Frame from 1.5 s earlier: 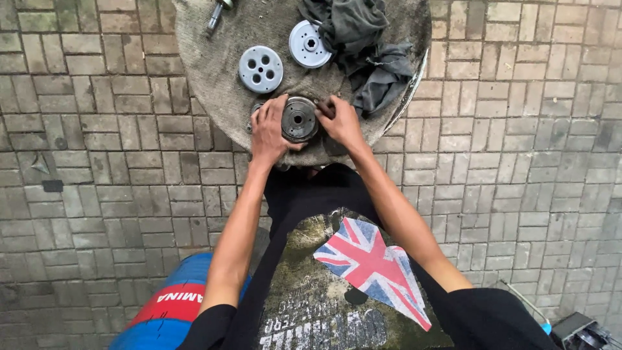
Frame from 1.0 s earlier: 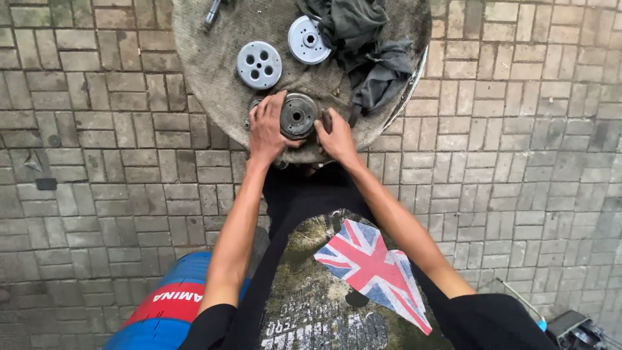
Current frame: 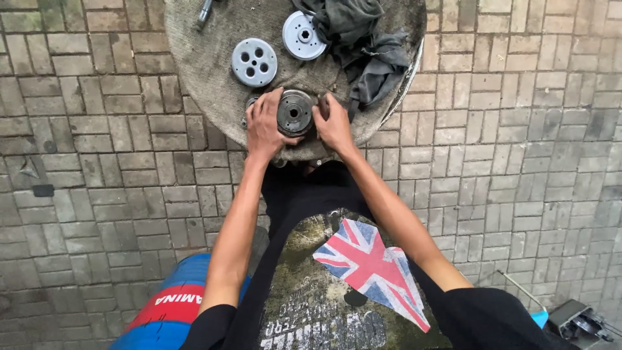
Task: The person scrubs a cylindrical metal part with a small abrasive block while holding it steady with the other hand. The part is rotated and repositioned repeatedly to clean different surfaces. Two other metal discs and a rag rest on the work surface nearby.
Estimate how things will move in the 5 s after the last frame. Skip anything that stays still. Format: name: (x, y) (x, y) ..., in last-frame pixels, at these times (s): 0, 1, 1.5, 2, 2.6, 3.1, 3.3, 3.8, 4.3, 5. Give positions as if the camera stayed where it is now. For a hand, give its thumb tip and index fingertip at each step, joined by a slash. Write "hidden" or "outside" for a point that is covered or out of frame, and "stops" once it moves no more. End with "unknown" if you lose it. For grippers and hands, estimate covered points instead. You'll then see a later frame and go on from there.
small brown abrasive block: (324, 108) (319, 102) (324, 108) (322, 107) (322, 100) (327, 105) (324, 93) (325, 97) (321, 88) (323, 88)
right hand: (316, 105)/(320, 111) (312, 102)/(320, 107) (313, 106)/(321, 112) (313, 107)/(323, 113) (311, 99)/(320, 102) (313, 105)/(316, 107) (309, 94)/(314, 98) (309, 99)/(314, 103) (307, 90)/(314, 98) (305, 92)/(311, 100)

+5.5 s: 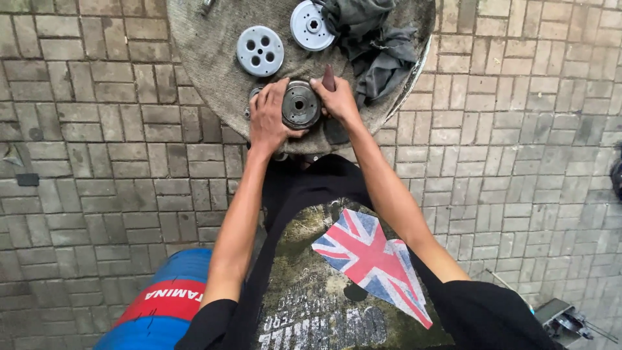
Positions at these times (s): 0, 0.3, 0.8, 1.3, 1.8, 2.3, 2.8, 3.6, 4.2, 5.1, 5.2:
right hand: (312, 80)/(314, 87) (313, 78)/(317, 90) (317, 84)/(322, 100) (312, 77)/(319, 90) (310, 77)/(316, 87) (309, 79)/(316, 86) (306, 77)/(315, 87) (308, 78)/(318, 91) (312, 81)/(322, 96) (307, 76)/(316, 90) (308, 75)/(317, 89)

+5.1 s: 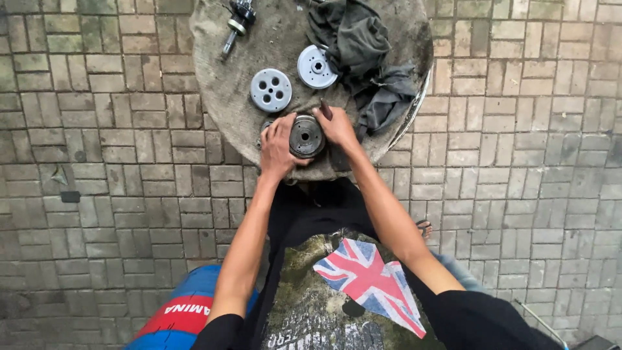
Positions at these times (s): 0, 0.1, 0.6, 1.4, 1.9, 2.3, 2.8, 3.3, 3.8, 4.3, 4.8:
small brown abrasive block: (326, 110) (326, 109) (331, 124) (328, 109) (328, 109) (320, 109) (324, 115) (329, 119) stops
right hand: (314, 111)/(323, 123) (315, 111)/(323, 122) (320, 118)/(329, 134) (317, 115)/(327, 116) (316, 113)/(330, 118) (312, 112)/(321, 111) (321, 123)/(327, 116) (326, 127)/(332, 121) (321, 124)/(326, 119) stops

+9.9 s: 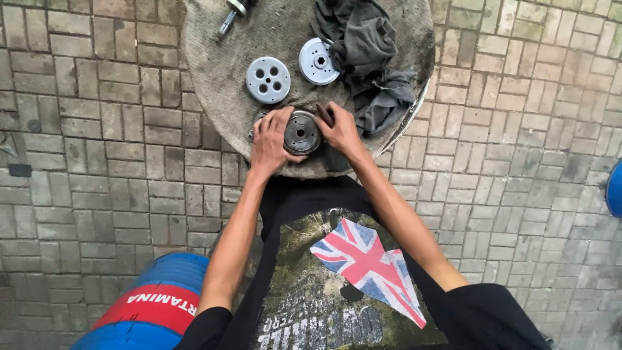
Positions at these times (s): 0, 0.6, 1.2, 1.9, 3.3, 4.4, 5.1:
small brown abrasive block: (325, 115) (319, 109) (331, 125) (318, 106) (330, 140) (329, 132) (322, 114)
right hand: (313, 118)/(324, 116) (309, 112)/(317, 110) (320, 127)/(331, 129) (308, 109)/(320, 110) (323, 134)/(328, 142) (323, 126)/(326, 132) (311, 112)/(323, 117)

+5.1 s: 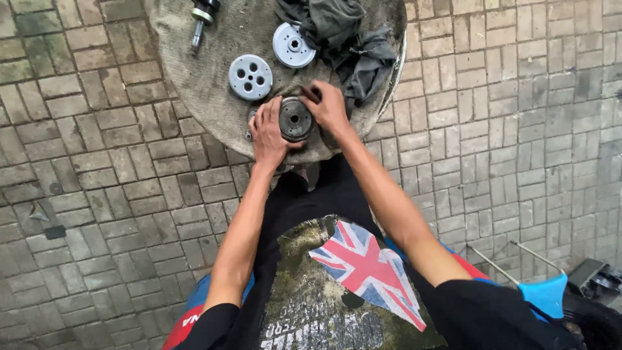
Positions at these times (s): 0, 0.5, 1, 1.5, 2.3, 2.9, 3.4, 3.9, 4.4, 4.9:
small brown abrasive block: (311, 94) (324, 121) (307, 93) (317, 100) (325, 112) (329, 117) (327, 111) stops
right hand: (300, 95)/(312, 97) (316, 117)/(321, 125) (297, 93)/(309, 95) (306, 95)/(317, 103) (315, 108)/(324, 119) (319, 121)/(325, 115) (314, 112)/(316, 114) stops

